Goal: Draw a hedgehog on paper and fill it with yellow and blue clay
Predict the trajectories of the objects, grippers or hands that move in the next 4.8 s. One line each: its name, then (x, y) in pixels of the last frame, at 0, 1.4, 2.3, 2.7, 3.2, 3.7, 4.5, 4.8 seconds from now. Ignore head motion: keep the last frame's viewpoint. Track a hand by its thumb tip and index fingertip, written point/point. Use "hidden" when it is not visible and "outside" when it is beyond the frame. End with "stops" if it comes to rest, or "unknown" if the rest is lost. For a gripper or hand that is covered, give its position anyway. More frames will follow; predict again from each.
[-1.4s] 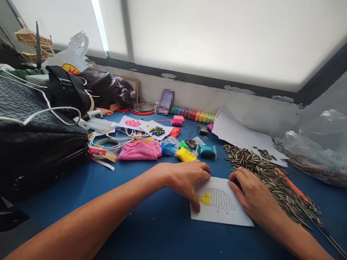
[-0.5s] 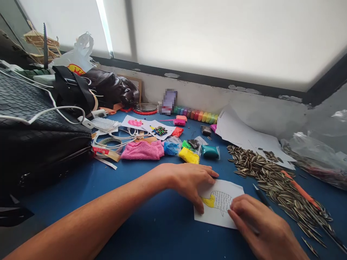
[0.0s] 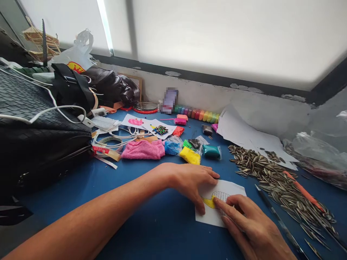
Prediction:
right hand: (225, 216)/(214, 199) (229, 215)/(215, 199) (223, 223)/(211, 204) (219, 225)/(209, 203) (223, 226)/(213, 204) (224, 219)/(212, 206) (217, 219)/(206, 203) (217, 217)/(206, 203)

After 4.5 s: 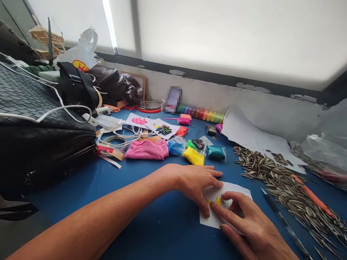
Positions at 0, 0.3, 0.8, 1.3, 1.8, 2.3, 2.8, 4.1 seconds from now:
left hand: (204, 214)/(222, 191) (204, 215)/(221, 193) (205, 217)/(223, 191) (202, 212)/(223, 192) (206, 219)/(223, 193) (204, 208)/(221, 190) (202, 206)/(223, 190) (201, 207)/(221, 187)
right hand: (222, 223)/(210, 205) (222, 221)/(211, 206) (227, 223)/(215, 207) (225, 218)/(214, 206) (228, 219)/(218, 200) (228, 230)/(216, 209) (221, 222)/(210, 207) (223, 220)/(213, 203)

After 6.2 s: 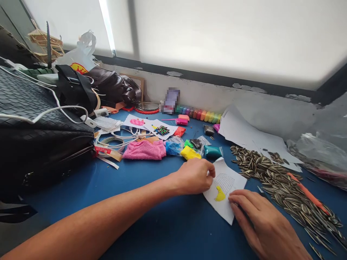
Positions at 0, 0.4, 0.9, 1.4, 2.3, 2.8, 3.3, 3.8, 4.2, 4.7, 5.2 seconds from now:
left hand: (208, 179)/(213, 180) (212, 191)/(213, 191) (214, 214)/(231, 190) (214, 214)/(231, 191) (212, 208)/(230, 191) stops
right hand: (234, 204)/(228, 201) (243, 205)/(234, 198) (242, 227)/(228, 210) (229, 223)/(220, 202) (231, 228)/(219, 209) unknown

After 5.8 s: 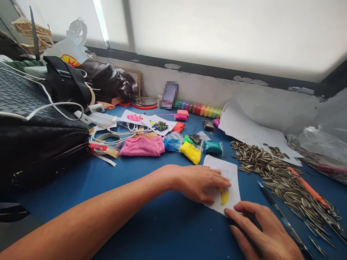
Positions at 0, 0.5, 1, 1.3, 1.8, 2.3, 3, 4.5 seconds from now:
left hand: (213, 203)/(231, 187) (213, 203)/(231, 187) (213, 202)/(232, 187) (212, 203)/(232, 187) (213, 202)/(232, 188) (212, 203)/(232, 189) (212, 203)/(235, 181) (205, 167)/(204, 168)

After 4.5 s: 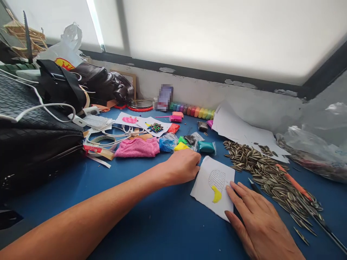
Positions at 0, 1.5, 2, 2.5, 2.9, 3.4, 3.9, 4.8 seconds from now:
white paper with hedgehog drawing and yellow clay: (215, 186) (218, 196) (218, 196) (225, 184) (221, 193) stops
left hand: (198, 166)/(197, 167) (205, 183)/(212, 171) (204, 182)/(212, 168) (200, 169)/(209, 167) (201, 170)/(214, 171) (205, 206)/(212, 185) (204, 206)/(215, 184) (201, 202)/(212, 187)
right hand: (228, 210)/(227, 188) (235, 186)/(228, 172) (230, 175)/(228, 175) (246, 186)/(253, 198) (236, 195)/(242, 207) (231, 203)/(220, 195) (226, 194)/(215, 184) (219, 199)/(210, 188)

